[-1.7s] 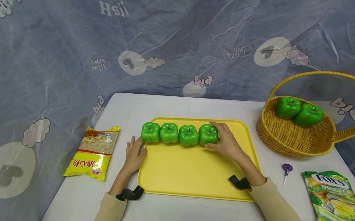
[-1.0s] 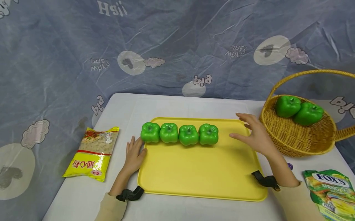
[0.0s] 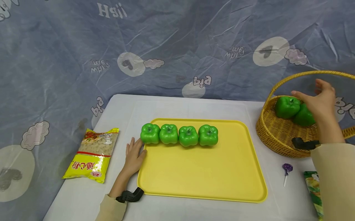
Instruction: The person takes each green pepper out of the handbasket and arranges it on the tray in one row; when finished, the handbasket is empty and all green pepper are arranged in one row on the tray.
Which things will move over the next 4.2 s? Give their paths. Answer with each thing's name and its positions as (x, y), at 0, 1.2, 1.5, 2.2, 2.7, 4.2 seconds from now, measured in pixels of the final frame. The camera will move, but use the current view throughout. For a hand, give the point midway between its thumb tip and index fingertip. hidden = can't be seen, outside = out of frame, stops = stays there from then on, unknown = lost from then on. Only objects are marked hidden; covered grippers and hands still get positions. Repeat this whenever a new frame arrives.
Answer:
green bell pepper: (287, 107) (287, 107) (286, 107) (286, 107) (289, 103) (257, 126)
right hand: (312, 84) (295, 94) (294, 98) (293, 99) (296, 95) (262, 124)

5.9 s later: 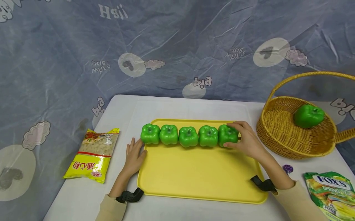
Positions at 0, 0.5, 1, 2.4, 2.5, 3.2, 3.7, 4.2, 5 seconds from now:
right hand: (231, 135) (231, 134) (231, 133) (331, 93) (329, 95) (324, 104) (319, 106) stops

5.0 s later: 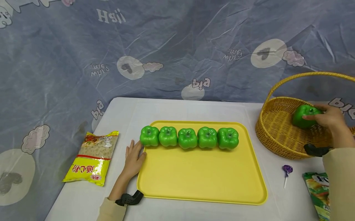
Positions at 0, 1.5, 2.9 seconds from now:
green bell pepper: (307, 116) (297, 115) hidden

